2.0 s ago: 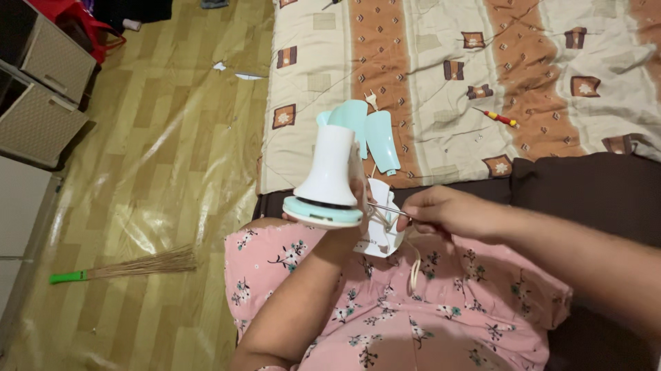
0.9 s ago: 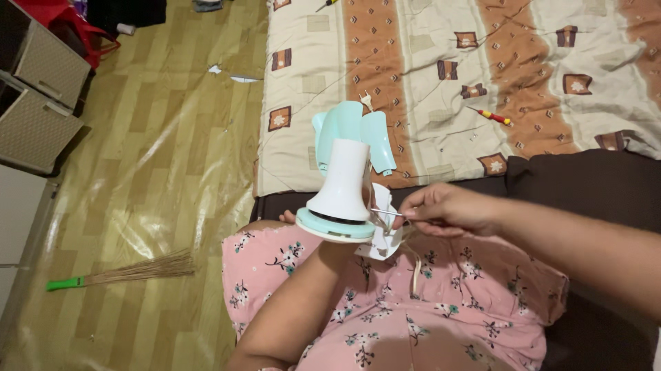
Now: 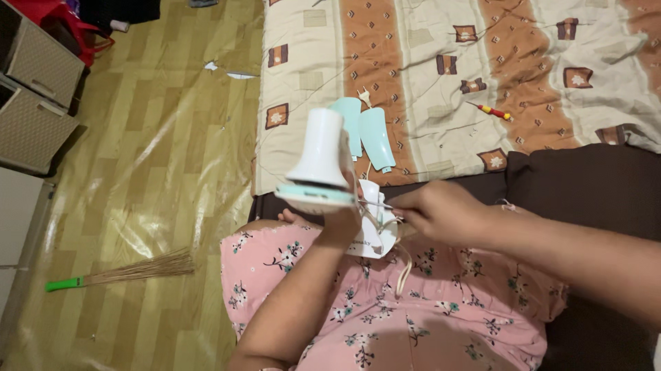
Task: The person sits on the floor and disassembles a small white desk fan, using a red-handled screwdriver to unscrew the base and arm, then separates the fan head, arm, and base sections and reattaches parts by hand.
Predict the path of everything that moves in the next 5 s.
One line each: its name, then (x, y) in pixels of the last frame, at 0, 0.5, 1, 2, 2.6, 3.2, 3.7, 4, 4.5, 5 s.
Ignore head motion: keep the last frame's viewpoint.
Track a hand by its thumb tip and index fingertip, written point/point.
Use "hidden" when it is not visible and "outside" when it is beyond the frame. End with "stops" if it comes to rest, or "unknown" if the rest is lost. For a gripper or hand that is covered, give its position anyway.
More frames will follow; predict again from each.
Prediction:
small white desk fan: (346, 175) (335, 171) (330, 168) (351, 171) (350, 173) (353, 172) (351, 172) (357, 173) stops
red-handled screwdriver: (395, 208) (400, 202) (390, 195) (400, 205) (393, 204) (397, 210) (397, 204) stops
left hand: (365, 188)/(354, 165) (334, 175)/(347, 177) (319, 169)/(345, 177) (339, 161)/(361, 181) (340, 161)/(361, 180) (342, 161)/(362, 183) (341, 162)/(360, 180) (344, 162)/(364, 186) (349, 168)/(364, 190) (349, 165)/(366, 188)
right hand: (398, 222)/(388, 209) (406, 199)/(392, 193) (437, 166)/(417, 171) (436, 209)/(412, 197) (435, 216)/(408, 201) (435, 217)/(407, 205) (441, 205)/(410, 198) (450, 189)/(406, 201) (437, 205)/(398, 207) (437, 209)/(416, 194)

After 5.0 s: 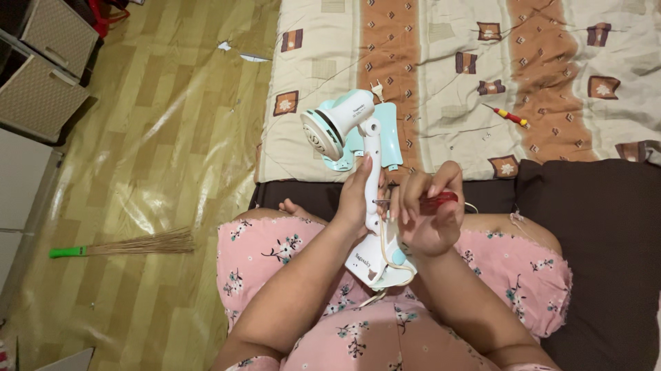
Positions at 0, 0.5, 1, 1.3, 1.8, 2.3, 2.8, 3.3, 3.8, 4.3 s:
red-handled screwdriver: (417, 203) (409, 207) (413, 212) (420, 202) (440, 210) (425, 215) (420, 228) (415, 230) (415, 217) (421, 217)
right hand: (456, 209)/(434, 191) (439, 217)/(397, 217) (461, 204)/(406, 220) (464, 208)/(429, 193) (508, 220)/(460, 201) (469, 233)/(429, 212) (449, 250)/(410, 226) (435, 256)/(405, 232) (458, 224)/(418, 216) (478, 233)/(433, 209)

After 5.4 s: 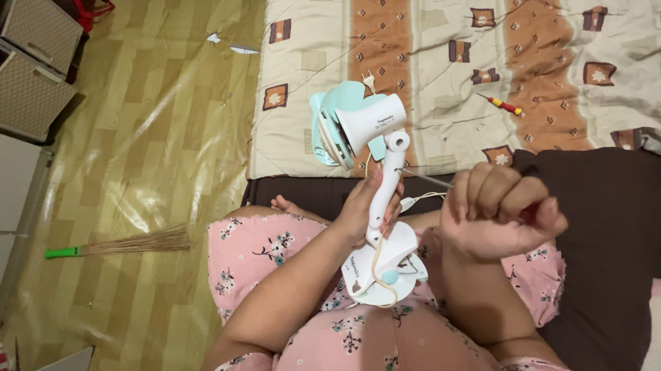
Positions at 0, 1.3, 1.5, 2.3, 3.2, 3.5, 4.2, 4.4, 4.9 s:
small white desk fan: (390, 179) (364, 161) (366, 155) (368, 157) (360, 154) stops
red-handled screwdriver: (454, 187) (435, 165) (417, 153) (426, 163) (434, 167) (423, 161) (430, 150) (424, 152) (420, 138)
left hand: (374, 168)/(400, 192) (370, 179)/(380, 168) (368, 161)/(373, 171) (375, 177)/(376, 177) (361, 158)/(369, 160) (361, 155)/(368, 180) (356, 151)/(370, 167) (359, 152)/(372, 174) (343, 144)/(376, 156)
right hand: (559, 198)/(504, 218) (437, 160)/(419, 177) (418, 159)/(405, 154) (419, 167)/(398, 172) (437, 158)/(420, 183) (420, 167)/(415, 164) (422, 143)/(433, 173) (423, 156)/(427, 167) (423, 147)/(428, 138)

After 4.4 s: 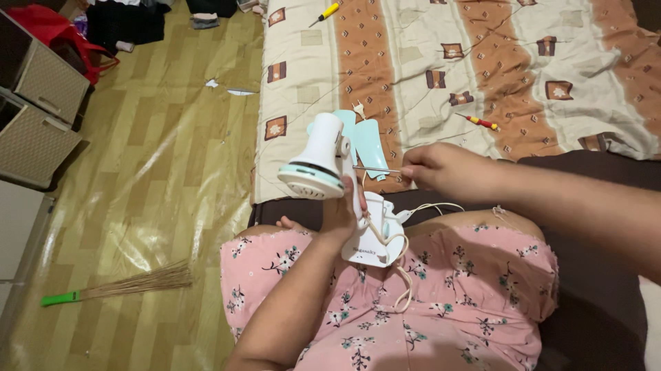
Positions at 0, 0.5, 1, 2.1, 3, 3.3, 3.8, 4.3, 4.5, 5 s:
small white desk fan: (349, 177) (349, 175) (349, 177) (354, 185) (349, 181) (351, 181) (347, 179) (372, 195) stops
red-handled screwdriver: (405, 171) (400, 158) (404, 167) (413, 174) (385, 175) (395, 168) (401, 148) (436, 183) (426, 204) (422, 203)
left hand: (347, 176)/(361, 196) (332, 169)/(363, 179) (345, 180)/(361, 186) (357, 198)/(362, 193) (338, 181)/(363, 190) (338, 175)/(363, 185) (333, 172)/(359, 182) (356, 186)/(383, 203) stops
right hand: (404, 174)/(409, 184) (403, 165)/(406, 158) (400, 163)/(407, 187) (418, 198)/(402, 159) (415, 189)/(403, 175) (404, 179)/(396, 165) (414, 144)/(407, 142) (504, 182)/(456, 185) (487, 199)/(436, 212) (481, 195)/(432, 206)

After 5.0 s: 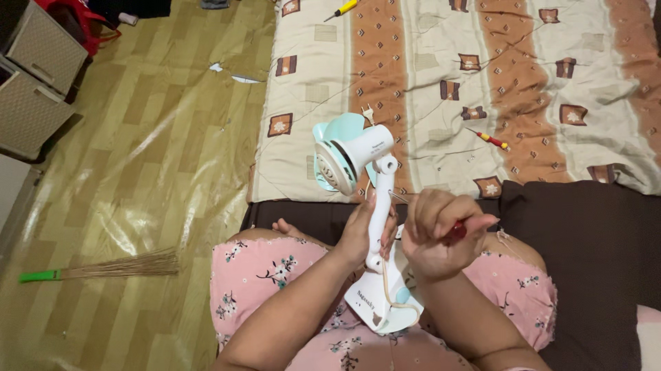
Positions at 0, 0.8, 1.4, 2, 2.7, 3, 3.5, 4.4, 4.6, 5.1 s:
small white desk fan: (383, 202) (386, 202) (381, 201) (382, 177) (401, 140) (405, 131) (409, 140) (407, 135) (398, 135) (392, 143)
red-handled screwdriver: (436, 220) (446, 215) (456, 210) (529, 206) (399, 195) (401, 198) (496, 175) (487, 162) (492, 161) (512, 214)
left hand: (370, 194)/(392, 215) (371, 195)/(393, 217) (368, 192)/(390, 214) (374, 168)/(392, 185) (417, 134)/(400, 133) (421, 128)/(399, 117) (425, 135)/(402, 138) (420, 125)/(409, 135) (401, 116)/(404, 136) (380, 114)/(395, 150)
right hand: (499, 218)/(445, 223) (508, 228)/(454, 213) (540, 227)/(461, 228) (549, 186)/(530, 191) (384, 199)/(388, 176) (389, 203)/(389, 187) (523, 156)/(492, 166) (519, 153)/(487, 151) (530, 155)/(501, 151) (572, 207)/(526, 222)

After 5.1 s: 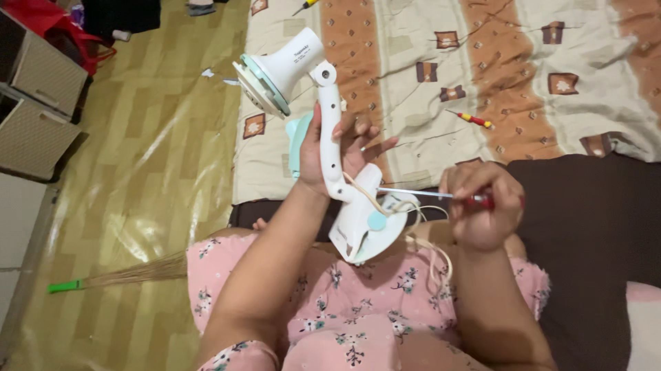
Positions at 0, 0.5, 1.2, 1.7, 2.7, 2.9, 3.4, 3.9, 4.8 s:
small white desk fan: (330, 134) (349, 174) (353, 173) (353, 170) (364, 166) (365, 167) (364, 170) (328, 142) (319, 137)
red-handled screwdriver: (450, 196) (438, 235) (438, 264) (424, 252) (425, 230) (425, 232) (410, 235) (399, 191) (384, 166)
left hand: (316, 105)/(332, 140) (335, 141)/(354, 193) (338, 139)/(358, 190) (337, 138)/(361, 185) (348, 137)/(371, 174) (352, 137)/(372, 175) (354, 138)/(372, 177) (308, 116)/(333, 147) (297, 115)/(326, 139)
right hand: (504, 183)/(466, 202) (462, 244)/(445, 232) (467, 264)/(448, 259) (436, 249)/(430, 246) (515, 245)/(450, 228) (494, 264)/(447, 230) (451, 279)/(431, 233) (406, 187)/(404, 188) (382, 176)/(393, 169)

